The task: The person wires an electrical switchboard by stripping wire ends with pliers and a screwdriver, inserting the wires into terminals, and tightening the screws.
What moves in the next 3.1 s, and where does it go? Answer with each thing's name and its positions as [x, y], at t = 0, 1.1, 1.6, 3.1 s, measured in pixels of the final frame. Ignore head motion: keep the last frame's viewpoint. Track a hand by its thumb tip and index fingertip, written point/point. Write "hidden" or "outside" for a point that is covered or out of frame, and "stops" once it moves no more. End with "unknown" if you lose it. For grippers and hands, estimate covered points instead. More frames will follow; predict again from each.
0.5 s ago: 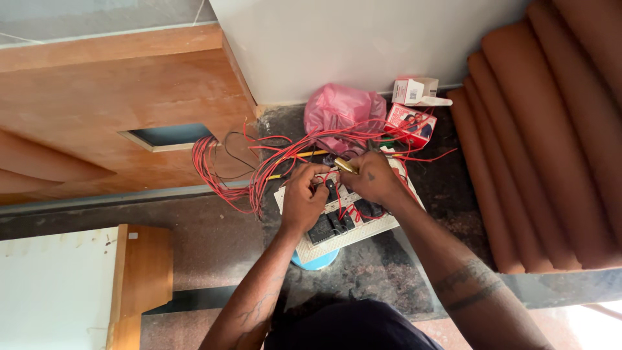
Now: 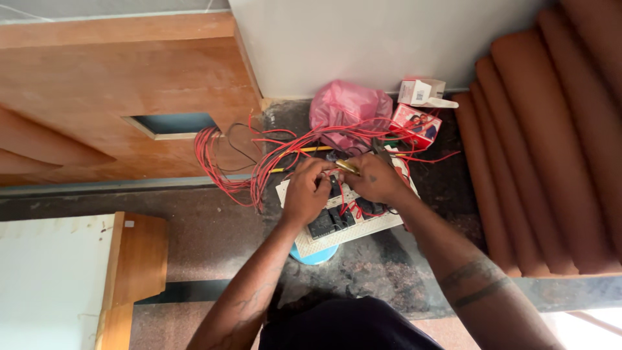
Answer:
yellow-handled screwdriver: [345, 167] [380, 158] [365, 168] [345, 169]
short red jumper wire: [341, 194] [348, 198] [351, 200] [355, 200]
left hand: [327, 178]/[331, 165] [348, 182]/[350, 179] [346, 180]/[352, 178] [339, 177]/[348, 173]
right hand: [341, 178]/[347, 176] [372, 172]/[376, 157] [353, 175]/[367, 149] [335, 175]/[337, 135]

